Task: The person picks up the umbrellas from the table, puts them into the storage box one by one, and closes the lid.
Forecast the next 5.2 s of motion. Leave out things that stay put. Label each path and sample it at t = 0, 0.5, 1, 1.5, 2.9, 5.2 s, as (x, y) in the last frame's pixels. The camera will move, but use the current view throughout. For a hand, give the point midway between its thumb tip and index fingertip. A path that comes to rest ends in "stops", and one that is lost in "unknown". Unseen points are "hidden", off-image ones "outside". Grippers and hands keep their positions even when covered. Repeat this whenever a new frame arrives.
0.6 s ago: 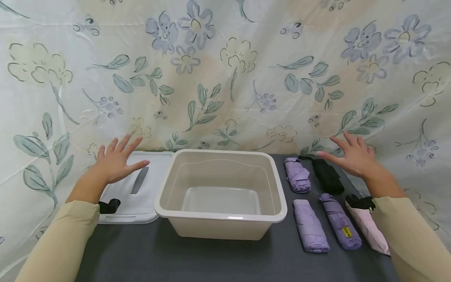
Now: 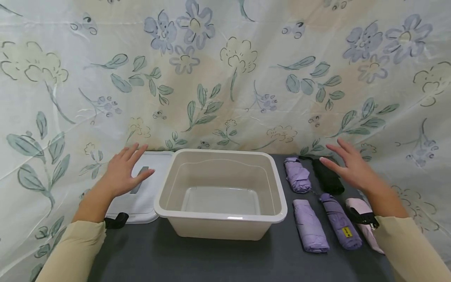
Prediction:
left hand: (150, 159) (154, 163) (158, 167) (161, 165) (167, 170) (168, 170)
right hand: (328, 153) (329, 159) (339, 174) (344, 194) (364, 207) (358, 210)

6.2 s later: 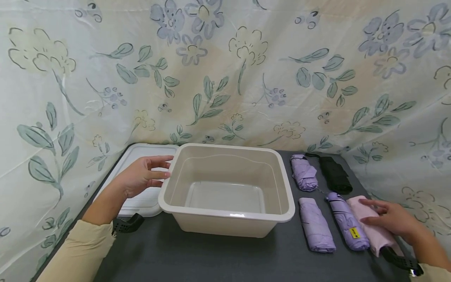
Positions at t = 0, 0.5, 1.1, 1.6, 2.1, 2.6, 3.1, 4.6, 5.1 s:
pink folded umbrella: (373, 225) (368, 216) (358, 200) (347, 182) (332, 177) (316, 171) (298, 169) (245, 173) (229, 179)
right hand: (364, 210) (364, 201) (354, 183) (340, 168) (327, 160) (311, 154) (293, 149) (243, 159) (225, 165)

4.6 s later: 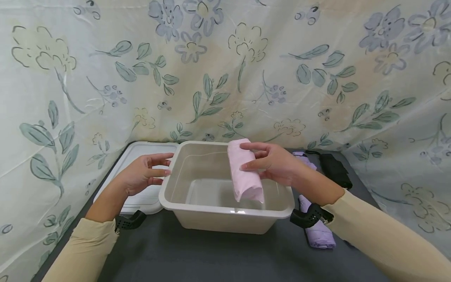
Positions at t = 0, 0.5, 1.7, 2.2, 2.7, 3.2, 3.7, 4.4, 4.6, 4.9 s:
pink folded umbrella: (245, 171) (229, 176) (203, 186) (198, 189) (193, 192) stops
right hand: (242, 156) (225, 163) (200, 175) (195, 181) (191, 188) (193, 191) (192, 190) (197, 185) (199, 187) (194, 188)

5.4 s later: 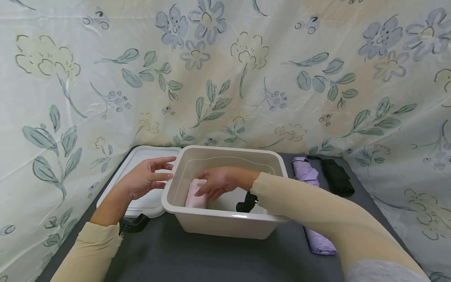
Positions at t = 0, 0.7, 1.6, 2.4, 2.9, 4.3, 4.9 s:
right hand: (197, 189) (212, 164) (267, 143) (314, 156) (333, 165) (346, 198) (345, 205)

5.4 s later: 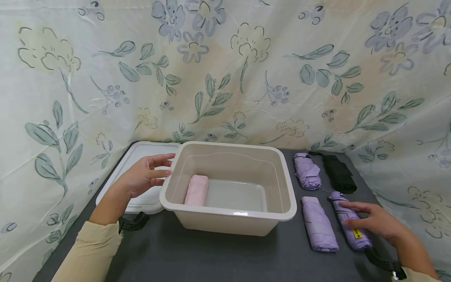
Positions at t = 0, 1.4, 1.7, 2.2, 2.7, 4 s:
purple folded umbrella with yellow tag: (351, 222) (346, 216) (344, 209) (334, 199) (324, 186) (268, 160)
right hand: (345, 211) (342, 208) (342, 201) (334, 190) (324, 176) (267, 155)

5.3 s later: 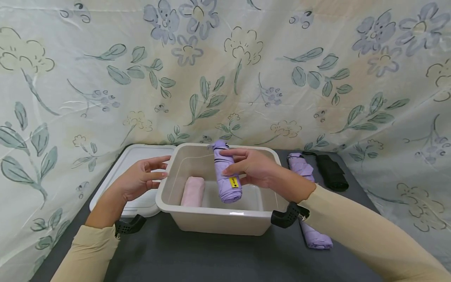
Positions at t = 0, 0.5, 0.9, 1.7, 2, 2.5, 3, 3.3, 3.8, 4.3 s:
purple folded umbrella with yellow tag: (227, 172) (219, 176) (217, 180) (211, 187) (211, 190) (209, 193) stops
right hand: (223, 162) (214, 167) (211, 170) (204, 181) (203, 185) (202, 190) (202, 194) (204, 196) (204, 191) (208, 185)

